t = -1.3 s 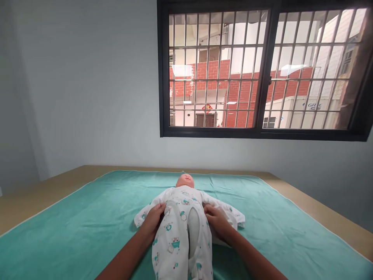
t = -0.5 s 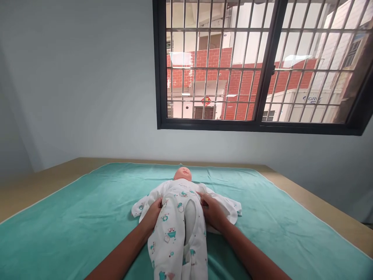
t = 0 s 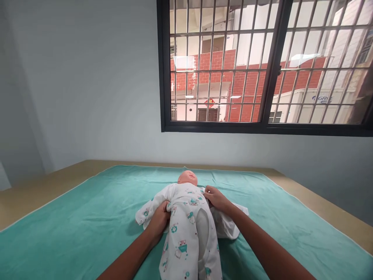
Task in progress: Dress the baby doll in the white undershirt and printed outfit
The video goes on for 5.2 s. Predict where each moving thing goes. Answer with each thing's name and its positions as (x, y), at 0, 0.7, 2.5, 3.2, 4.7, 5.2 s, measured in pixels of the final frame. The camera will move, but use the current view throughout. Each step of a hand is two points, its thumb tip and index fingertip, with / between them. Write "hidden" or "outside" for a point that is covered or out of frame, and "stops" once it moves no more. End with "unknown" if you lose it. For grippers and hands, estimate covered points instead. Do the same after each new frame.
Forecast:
white printed baby pants: (189, 232) (195, 228) (188, 227) (186, 226) (187, 221) (184, 220)
left hand: (178, 212)/(177, 209) (177, 204)/(177, 206) (178, 210)/(179, 204) (178, 207)/(181, 200) (177, 203)/(180, 201) (175, 199)/(181, 200)
right hand: (205, 194)/(208, 195) (207, 190)/(208, 197) (198, 206)/(192, 201) (200, 214)/(194, 207) unknown

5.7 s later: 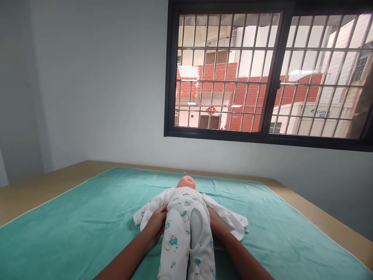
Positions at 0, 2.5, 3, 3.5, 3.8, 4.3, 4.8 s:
white printed baby pants: (188, 233) (187, 242) (187, 246) (186, 250) (186, 251) (186, 251) (187, 239)
white printed baby shirt: (187, 194) (187, 194) (187, 194) (187, 194) (187, 203) (187, 202) (188, 200)
left hand: (176, 208)/(177, 207) (178, 243)/(181, 225) unknown
right hand: (196, 211)/(193, 210) (193, 262)/(186, 255) unknown

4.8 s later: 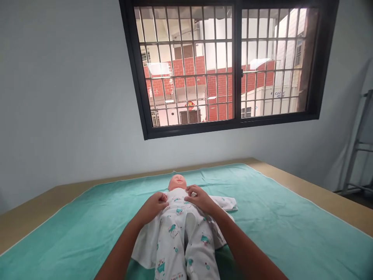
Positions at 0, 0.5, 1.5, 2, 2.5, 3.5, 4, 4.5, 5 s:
white printed baby pants: (184, 237) (180, 234) (181, 249) stops
white printed baby shirt: (180, 198) (180, 198) (180, 198) (180, 200) (180, 203) (186, 206) (181, 212) (177, 216) (173, 217)
left hand: (167, 203)/(166, 204) (165, 197)/(166, 197) (172, 256)/(177, 235) unknown
right hand: (186, 199)/(189, 200) (185, 191)/(186, 192) (200, 236)/(190, 214) (213, 212)/(208, 205) (212, 211)/(218, 219) (213, 205)/(210, 201) (207, 204)/(204, 199) (198, 185)/(205, 189) (179, 233)/(174, 221)

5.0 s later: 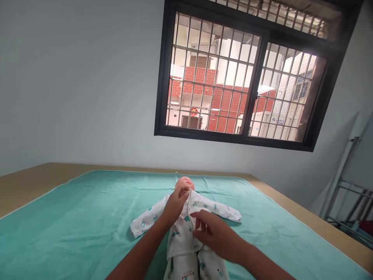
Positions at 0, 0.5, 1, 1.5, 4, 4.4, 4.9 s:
white printed baby shirt: (188, 217) (191, 218) (193, 220) (196, 217) (198, 221) stops
left hand: (190, 193)/(194, 189) (197, 203)/(200, 197) (194, 204)/(196, 195) (182, 256)/(184, 245) unknown
right hand: (198, 233)/(191, 221) (212, 242)/(203, 239) (218, 240)/(216, 241) (222, 256)/(227, 259) outside outside outside

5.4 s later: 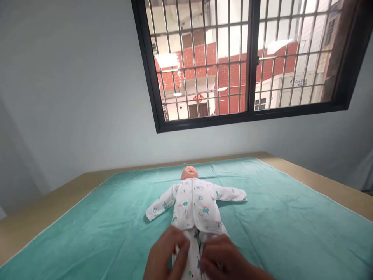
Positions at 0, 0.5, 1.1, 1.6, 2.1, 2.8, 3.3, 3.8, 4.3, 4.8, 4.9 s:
left hand: (183, 241)/(186, 248) (188, 175)/(191, 178) (190, 177)/(191, 183) (191, 178)/(192, 180) (192, 177)/(193, 178) (192, 179)/(192, 177) (191, 179)/(192, 174) (191, 181)/(193, 175) (188, 180)/(191, 179) (187, 180)/(191, 183) (189, 179)/(191, 184)
right hand: (198, 258)/(217, 269) (191, 179)/(193, 181) (193, 175)/(195, 180) (193, 175)/(195, 180) (193, 176)/(194, 179) (195, 181)/(193, 180) (193, 181)/(192, 180) (193, 180)/(192, 178) (194, 180)/(196, 180) (194, 182)/(193, 183) (194, 183)/(193, 183)

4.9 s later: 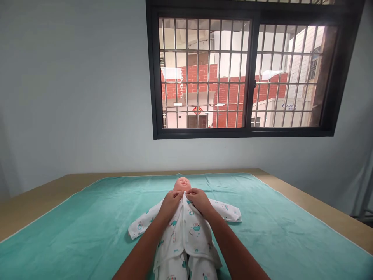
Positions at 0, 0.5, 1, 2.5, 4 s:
left hand: (184, 192)/(185, 197) (182, 193)/(184, 198) (182, 192)/(183, 195) (185, 202)/(184, 208) (183, 205)/(183, 212)
right hand: (188, 196)/(187, 196) (186, 198)/(187, 197) (187, 197)/(186, 194) (189, 207)/(190, 211) (189, 212)/(188, 211)

